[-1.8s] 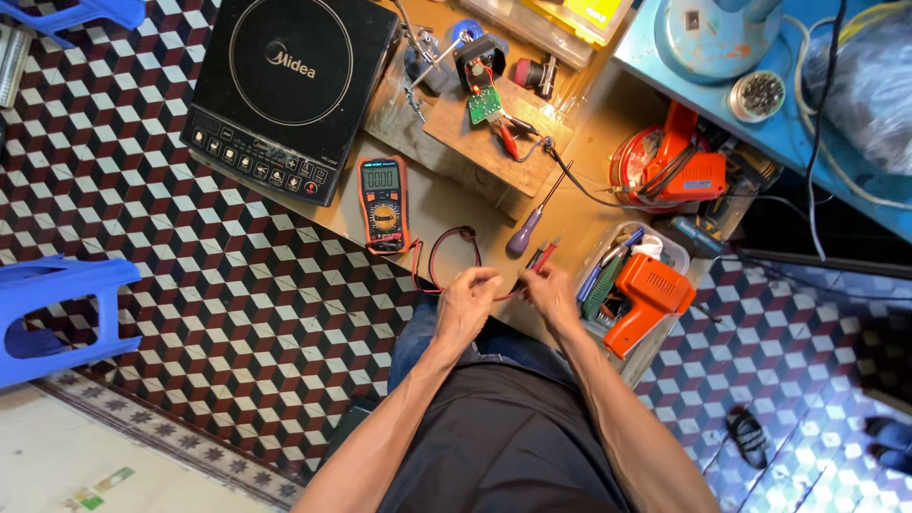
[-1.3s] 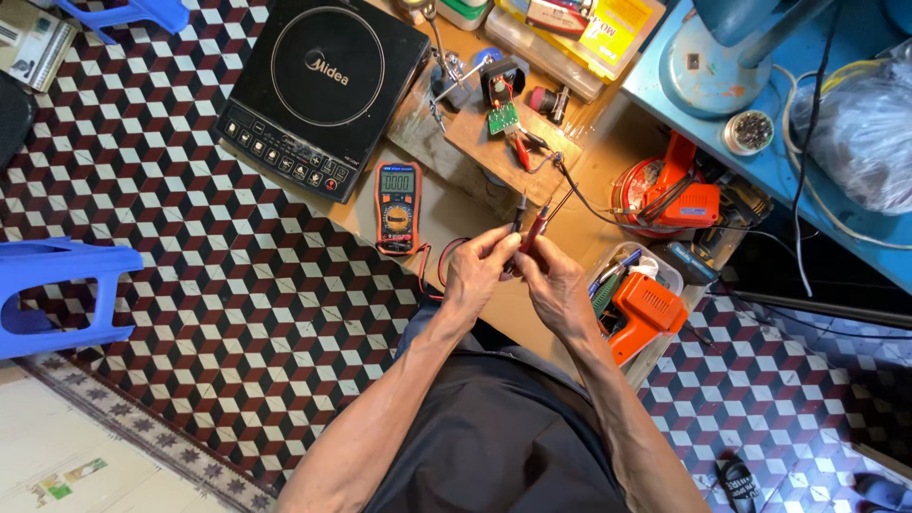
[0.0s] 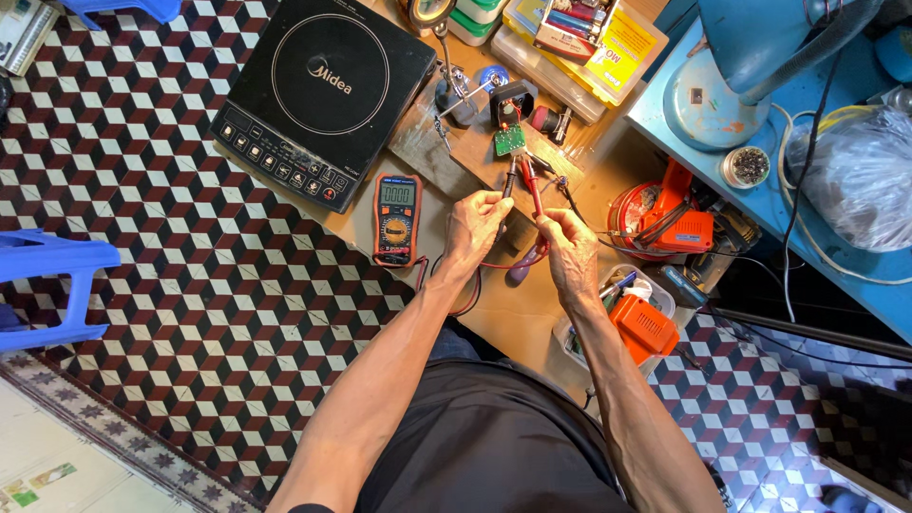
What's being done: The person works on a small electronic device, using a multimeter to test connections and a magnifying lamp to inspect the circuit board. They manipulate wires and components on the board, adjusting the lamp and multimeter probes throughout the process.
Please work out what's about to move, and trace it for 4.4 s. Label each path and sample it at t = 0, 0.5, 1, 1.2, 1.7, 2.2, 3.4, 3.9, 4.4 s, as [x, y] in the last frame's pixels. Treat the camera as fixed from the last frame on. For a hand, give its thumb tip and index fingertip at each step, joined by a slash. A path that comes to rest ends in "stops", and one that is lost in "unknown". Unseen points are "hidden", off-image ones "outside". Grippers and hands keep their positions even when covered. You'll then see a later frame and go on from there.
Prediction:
right hand: [542, 219]/[535, 217] [539, 218]/[536, 217] [540, 215]/[536, 214] [540, 214]/[535, 214] [537, 212]/[534, 213] [536, 211]/[532, 213] [531, 209]/[525, 212] stops

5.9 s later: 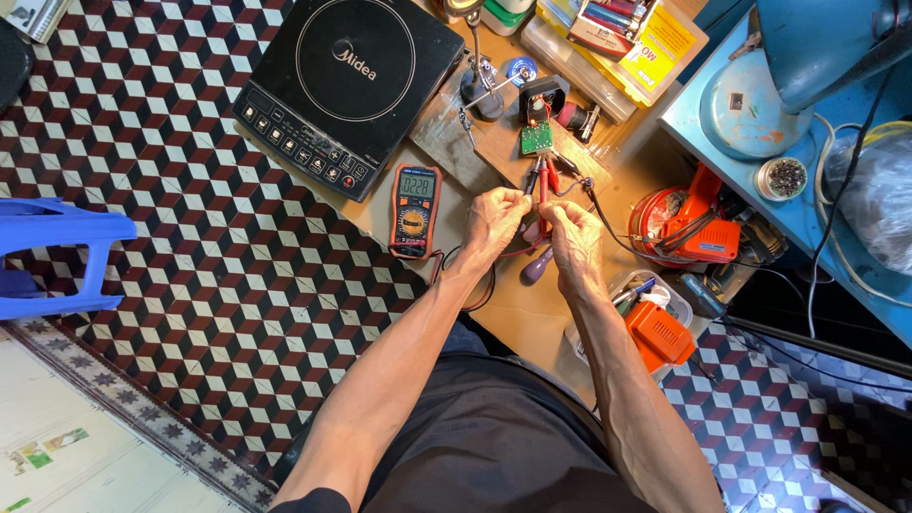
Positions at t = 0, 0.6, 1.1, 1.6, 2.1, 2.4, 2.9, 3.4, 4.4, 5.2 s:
red multimeter probe: [543, 190] [543, 187] [539, 188] [537, 211] hidden hidden hidden [519, 255] stops
black multimeter probe: [530, 184] [530, 183] [526, 183] [515, 207] hidden hidden hidden [512, 248] stops
left hand: [529, 199]/[526, 203] [528, 198]/[526, 202] [523, 199]/[521, 203] [511, 225]/[510, 224] [588, 268]/[589, 256] [684, 201]/[674, 200] [788, 81]/[803, 17] [781, 64]/outside [778, 52]/outside [740, 38]/outside
right hand: [546, 207]/[536, 210] [546, 205]/[536, 210] [544, 207]/[531, 210] [546, 239]/[537, 242] [628, 267]/[623, 256] outside/[867, 174] outside [859, 0]/[883, 8] [840, 16]/[872, 31] outside

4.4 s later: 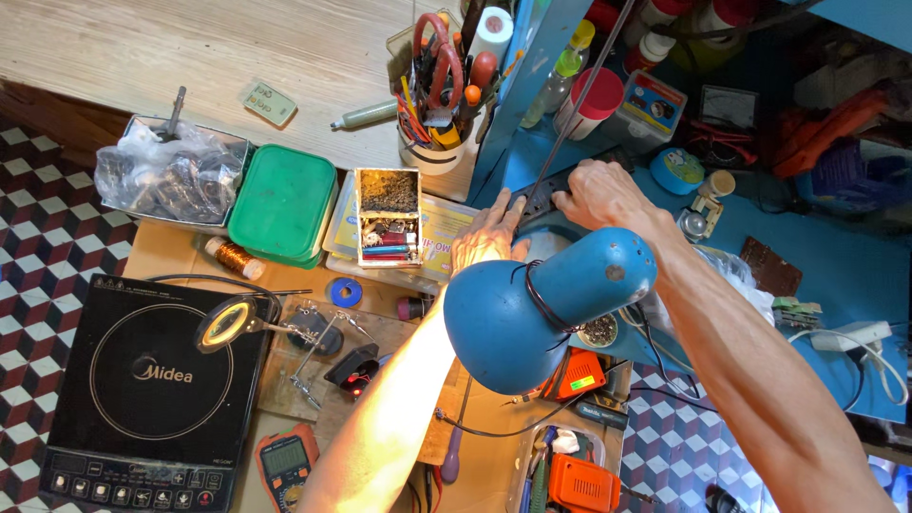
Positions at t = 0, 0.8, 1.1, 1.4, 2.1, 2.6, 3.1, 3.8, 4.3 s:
green circuit board with black housing: [355, 375] [355, 375] [355, 375] [355, 375] [348, 398] [349, 425] [358, 409] [350, 420] [349, 422]
red alligator clip: [391, 426] [391, 426] [391, 426] [391, 426] [369, 446] [353, 486] [339, 505] outside outside
black alligator clip: [399, 409] [399, 409] [399, 409] [399, 409] [386, 428] hidden hidden [383, 447] [382, 438]
left hand: [526, 247]/[518, 197] [491, 246]/[491, 204] [389, 334]/[389, 294] [294, 504]/[291, 470] [314, 481]/[316, 472] [340, 472]/[343, 425] [340, 458]/[360, 419] [333, 468]/[350, 430] [332, 473]/[349, 437]
right hand: [557, 198]/[586, 198] [688, 288]/[686, 296] [492, 458]/[496, 445] [401, 493]/[411, 478] [372, 456]/[384, 450] [368, 477]/[376, 469] [371, 479]/[371, 468] [408, 454]/[402, 457] [389, 442]/[385, 455]

